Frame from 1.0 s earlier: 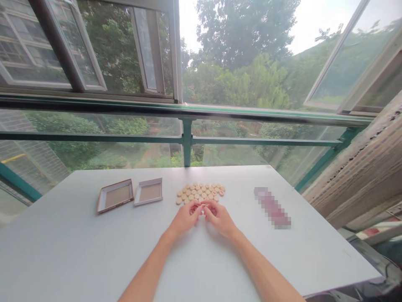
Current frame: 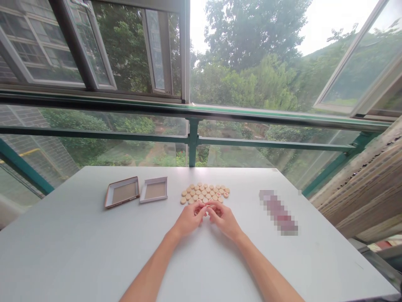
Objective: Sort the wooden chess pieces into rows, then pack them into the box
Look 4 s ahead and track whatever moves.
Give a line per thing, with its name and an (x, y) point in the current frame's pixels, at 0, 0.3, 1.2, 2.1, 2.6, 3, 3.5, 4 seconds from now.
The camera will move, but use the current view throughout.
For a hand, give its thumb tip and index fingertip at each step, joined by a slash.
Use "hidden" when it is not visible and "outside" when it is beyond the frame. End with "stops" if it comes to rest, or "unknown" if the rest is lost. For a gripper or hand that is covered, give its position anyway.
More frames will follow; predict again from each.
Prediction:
round wooden chess piece: (207, 207) (208, 206) (208, 207) (209, 207) (216, 209) (232, 208) (234, 209) hidden
right hand: (209, 209)/(206, 205) (211, 206)/(206, 206) (210, 207)/(209, 206) (208, 210)/(208, 207) (217, 204)/(216, 211) (233, 203)/(234, 210) (235, 198)/(236, 206) (224, 201)/(224, 209)

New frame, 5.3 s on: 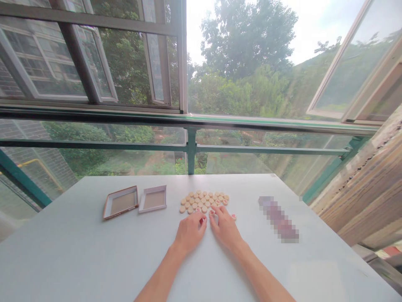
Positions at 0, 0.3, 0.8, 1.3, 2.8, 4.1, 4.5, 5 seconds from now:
right hand: (213, 216)/(210, 208) (212, 218)/(209, 213) (210, 222)/(210, 218) (210, 222)/(203, 214) (210, 220)/(206, 213) stops

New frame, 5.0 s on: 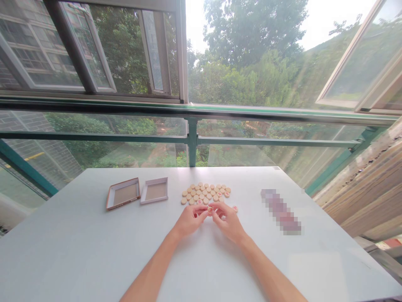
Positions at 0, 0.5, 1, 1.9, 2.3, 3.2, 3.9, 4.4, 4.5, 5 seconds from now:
round wooden chess piece: (210, 210) (210, 210) (210, 209) (229, 200) (239, 205) (241, 207) stops
right hand: (212, 211)/(209, 207) (212, 209)/(209, 210) (212, 212)/(208, 206) (229, 198)/(227, 198) (238, 199)/(239, 204) (241, 201)/(243, 207) (241, 202)/(244, 207) (241, 203)/(241, 207) (241, 203)/(241, 207) (241, 198)/(239, 199)

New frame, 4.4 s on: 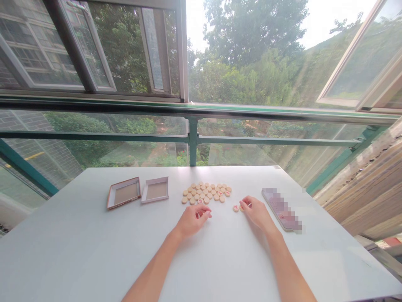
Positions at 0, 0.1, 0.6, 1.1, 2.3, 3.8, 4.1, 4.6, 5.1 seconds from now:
round wooden chess piece: (228, 194) (228, 194) (228, 194) (229, 195) (211, 208) stops
right hand: (242, 202)/(242, 206) (242, 202)/(242, 206) (242, 197)/(239, 198) (231, 199)/(226, 196) (212, 215)/(206, 206) stops

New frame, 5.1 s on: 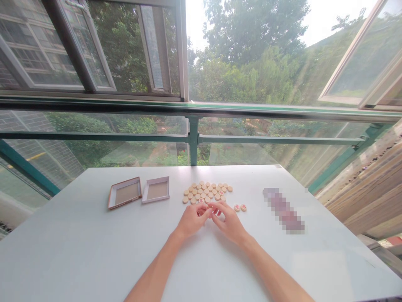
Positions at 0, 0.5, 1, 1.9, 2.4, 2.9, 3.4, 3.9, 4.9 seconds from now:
round wooden chess piece: (211, 209) (211, 209) (220, 205) (231, 208) stops
round wooden chess piece: hidden hidden (222, 194) (222, 194) (223, 195) (228, 196) (231, 199) (213, 205) (210, 208)
right hand: (213, 214)/(207, 206) (212, 214)/(208, 208) (223, 205)/(219, 204) (234, 202)/(230, 203) (226, 200)/(222, 196) (230, 197)/(227, 197) (232, 196)/(232, 198) (214, 211)/(212, 204) (211, 213)/(209, 207)

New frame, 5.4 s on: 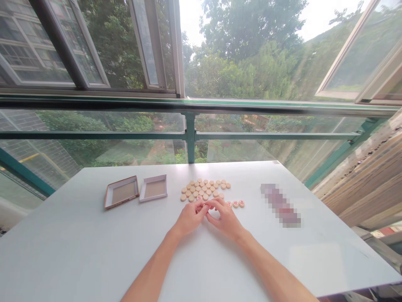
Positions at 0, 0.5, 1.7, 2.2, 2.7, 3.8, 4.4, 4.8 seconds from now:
round wooden chess piece: (207, 206) (208, 205) (209, 205) (223, 201) (223, 205) stops
right hand: (208, 213)/(204, 206) (210, 211)/(207, 205) (211, 211)/(208, 206) (223, 202)/(223, 197) (223, 207)/(223, 204) (227, 198)/(224, 197) (229, 195)/(229, 197) (228, 192)/(229, 193)

